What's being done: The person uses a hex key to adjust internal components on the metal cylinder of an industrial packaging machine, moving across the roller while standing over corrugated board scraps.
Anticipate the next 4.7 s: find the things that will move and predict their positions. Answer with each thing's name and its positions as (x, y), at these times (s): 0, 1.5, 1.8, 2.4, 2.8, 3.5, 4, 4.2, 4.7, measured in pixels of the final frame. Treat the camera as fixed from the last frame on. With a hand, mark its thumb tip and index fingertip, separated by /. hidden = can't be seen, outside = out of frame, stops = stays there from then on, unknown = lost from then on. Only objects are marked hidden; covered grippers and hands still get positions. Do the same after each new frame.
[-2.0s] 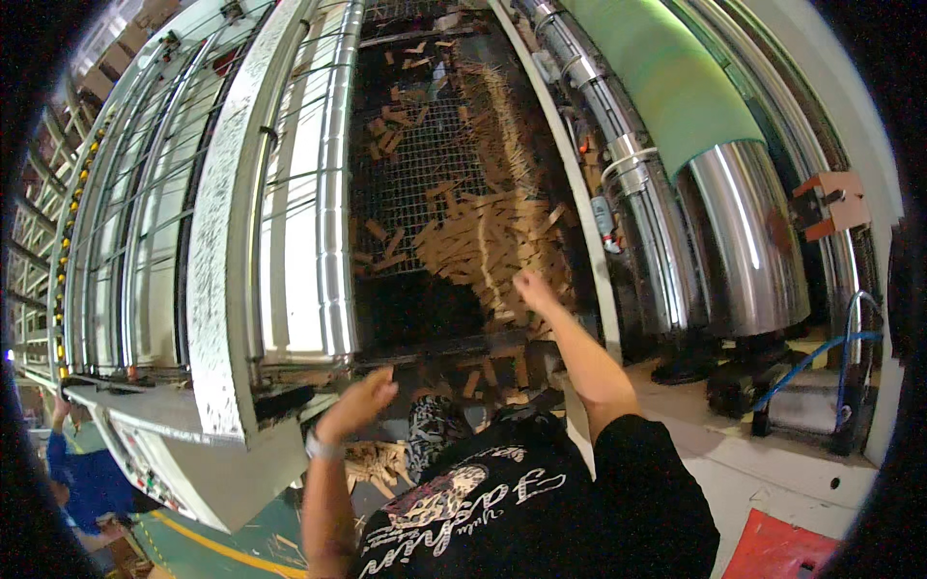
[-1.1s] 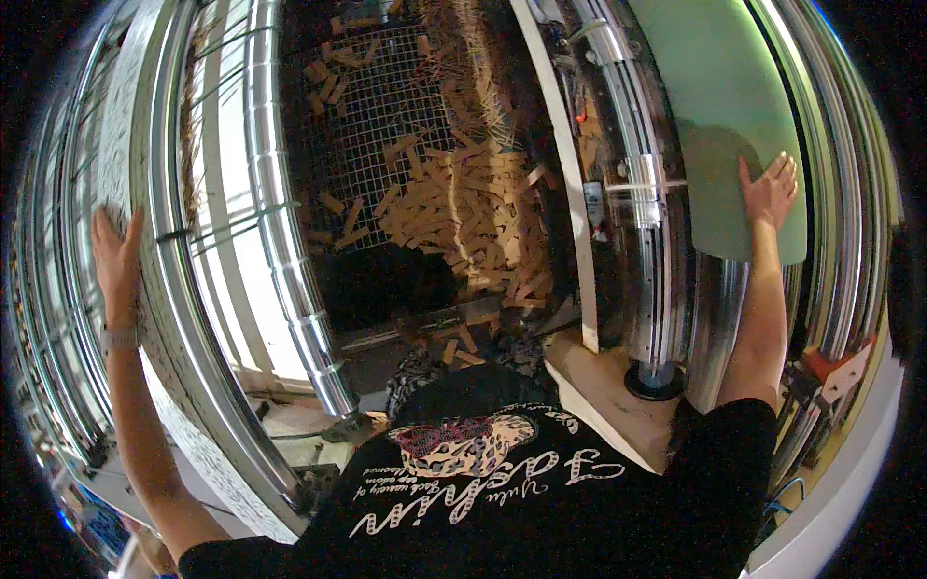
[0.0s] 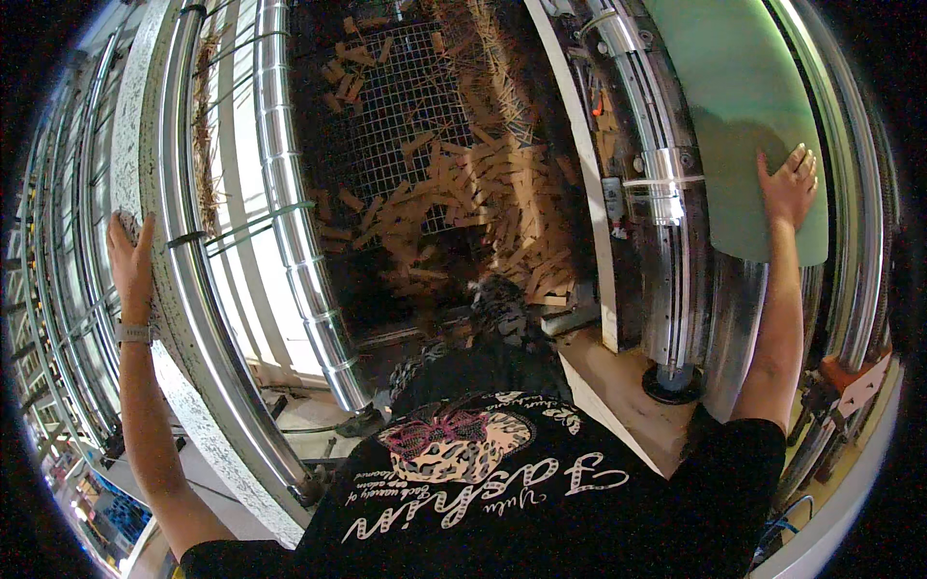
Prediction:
left hand: (150, 222)/(115, 210) (141, 226)/(111, 217) (144, 234)/(109, 224) (144, 244)/(110, 230) (136, 267)/(122, 254) outside (329, 119)/(327, 125) (374, 67)/(369, 76) (390, 69)/(388, 76)
right hand: (762, 151)/(804, 143) (761, 150)/(800, 142) (756, 147)/(796, 138) (762, 145)/(798, 136) outside outside outside outside outside

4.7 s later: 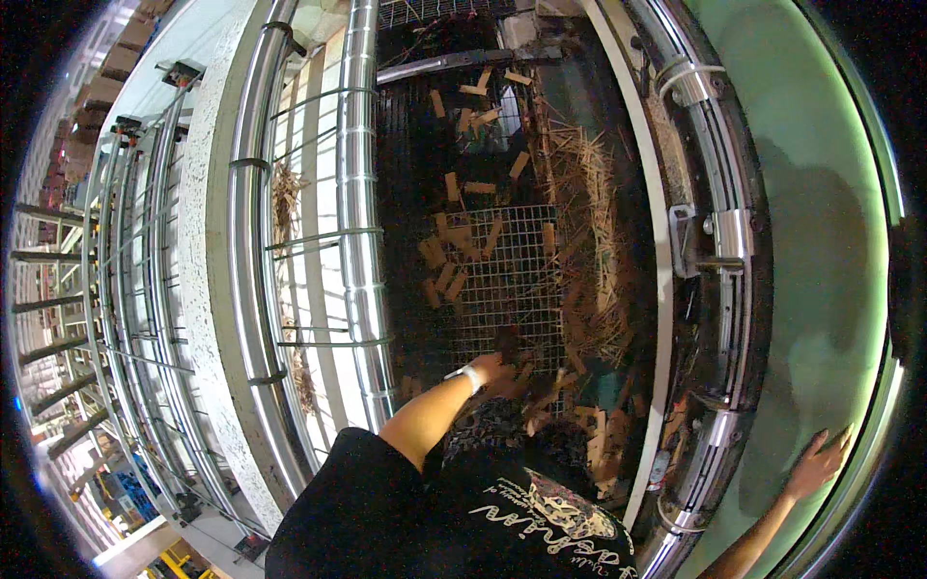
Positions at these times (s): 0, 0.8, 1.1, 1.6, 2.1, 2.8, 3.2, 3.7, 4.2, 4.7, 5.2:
silver L-shaped hex key: hidden hidden hidden hidden hidden hidden hidden hidden (681, 245) (665, 90) (668, 81)
left hand: (507, 369)/(503, 364) (507, 298)/(497, 295) (493, 282)/(487, 281) (473, 271)/(488, 260) (457, 270)/(461, 270) (451, 304)/(453, 308) (477, 224)/(485, 220) (665, 212)/(670, 198) (665, 214)/(671, 200) (670, 207)/(677, 201) (669, 207)/(680, 204)
right hand: (829, 430)/(851, 424) (772, 388)/(777, 387) (574, 307)/(577, 302) (507, 310)/(509, 295) (500, 319)/(498, 312) (496, 364)/(493, 365) (559, 295)/(556, 295) (686, 243)/(690, 241) (678, 243)/(686, 238) (664, 87)/(665, 91) (674, 75)/(670, 78)

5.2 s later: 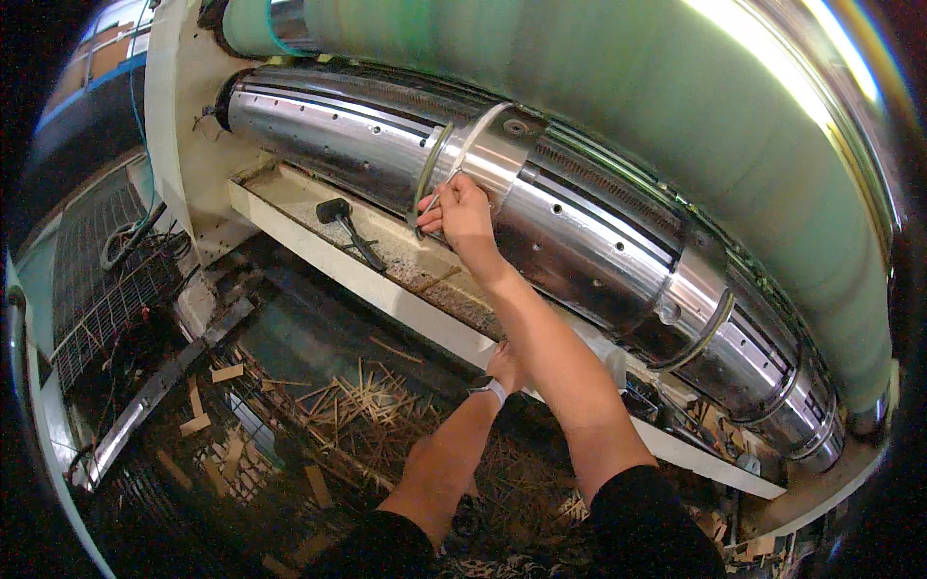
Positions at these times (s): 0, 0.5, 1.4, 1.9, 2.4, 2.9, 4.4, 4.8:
silver L-shaped hex key: (439, 200) (461, 166) (664, 325) (664, 321) (665, 320) (723, 308) (805, 395) hidden
left hand: (532, 361)/(537, 344) (524, 373)/(523, 362) (516, 372)/(514, 358) (511, 368)/(511, 354) (509, 371)/(508, 355) (505, 368)/(509, 351) (498, 361)/(488, 339) (492, 356)/(476, 338)
right hand: (442, 182)/(437, 194) (475, 186)/(478, 194) (675, 319)/(664, 319) (678, 321)/(665, 317) (678, 315)/(663, 315) (712, 334)/(711, 330) (798, 410)/(803, 399) (816, 444)/(809, 445)

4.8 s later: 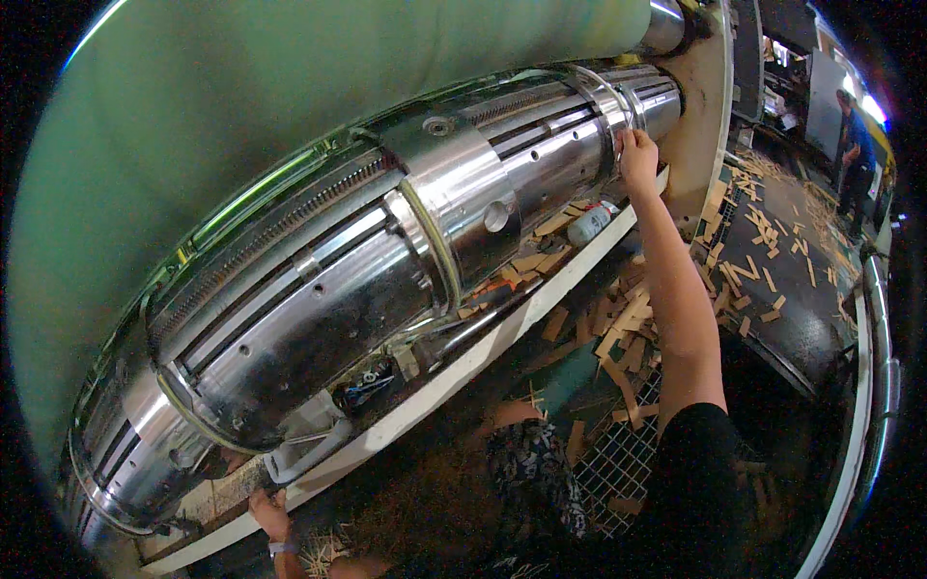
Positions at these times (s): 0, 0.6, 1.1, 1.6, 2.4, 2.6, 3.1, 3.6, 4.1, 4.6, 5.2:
silver L-shaped hex key: hidden hidden hidden hidden hidden (419, 412) (368, 364) (360, 379) (383, 348) (294, 476) (288, 500)
left hand: (282, 489)/(264, 491) (280, 490)/(270, 500) (277, 494)/(263, 497) (278, 493)/(264, 498) (285, 490)/(267, 490) (287, 487)/(269, 489) (289, 480)/(272, 486) (286, 481)/(268, 483) (287, 480)/(270, 482) (290, 476)/(273, 479) (298, 512)/(293, 502)
right hand: (623, 127)/(616, 138) (626, 135)/(622, 146) (625, 137)/(623, 147) (625, 130)/(624, 143) (607, 258)/(602, 255) (436, 408)/(431, 404) (375, 361)/(370, 359) (367, 372)/(364, 368) (390, 349)/(386, 345) (305, 505)/(300, 500) (318, 514)/(312, 505)

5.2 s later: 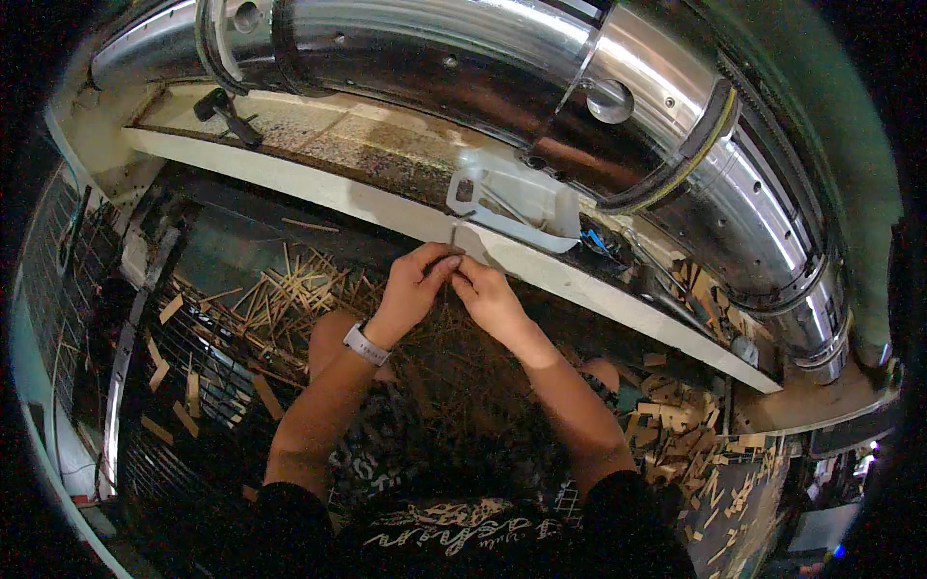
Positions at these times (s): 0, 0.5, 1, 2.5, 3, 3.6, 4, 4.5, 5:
silver L-shaped hex key: (453, 240) (290, 125) (301, 95) (305, 89) (302, 93) (303, 97) (300, 97) (308, 103) (295, 117)
left hand: (462, 264)/(462, 250) (271, 147)/(273, 141) (273, 122)/(282, 107) (276, 110)/(279, 100) (271, 113)/(276, 102) (275, 121)/(279, 111) (284, 128)/(286, 125) (295, 135)/(294, 132) (295, 130)/(296, 139)
right hand: (460, 283)/(461, 268) (599, 289)/(616, 282) (600, 282)/(615, 281) (602, 282)/(615, 281) (603, 283)/(615, 286) (602, 283)/(615, 284) (600, 282)/(613, 283) stops

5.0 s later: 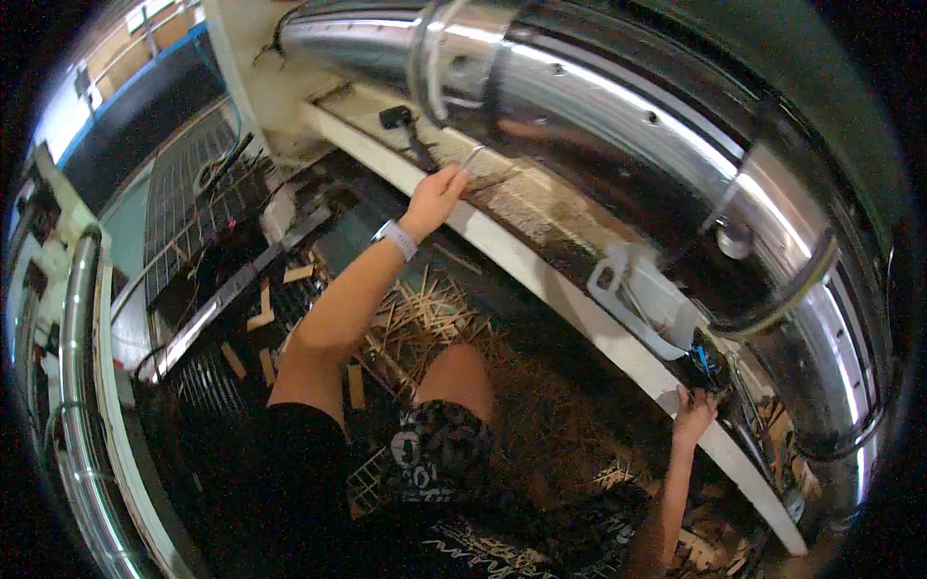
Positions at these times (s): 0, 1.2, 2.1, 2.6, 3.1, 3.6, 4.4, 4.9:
silver L-shaped hex key: (469, 161) (498, 183) (464, 116) (436, 134) (469, 144) (473, 135) hidden hidden
left hand: (468, 172)/(466, 179) (490, 159)/(497, 168) (486, 120)/(476, 119) (460, 119)/(455, 129) (456, 169)/(455, 163) (451, 155)/(455, 143) (412, 139)/(414, 122) unknown
right hand: (682, 389)/(695, 396) (686, 390)/(697, 394) (693, 388)/(703, 392) (694, 390)/(705, 392) (695, 389)/(706, 392) (695, 391)/(706, 393) (676, 385)/(681, 382) (674, 376)/(686, 381)

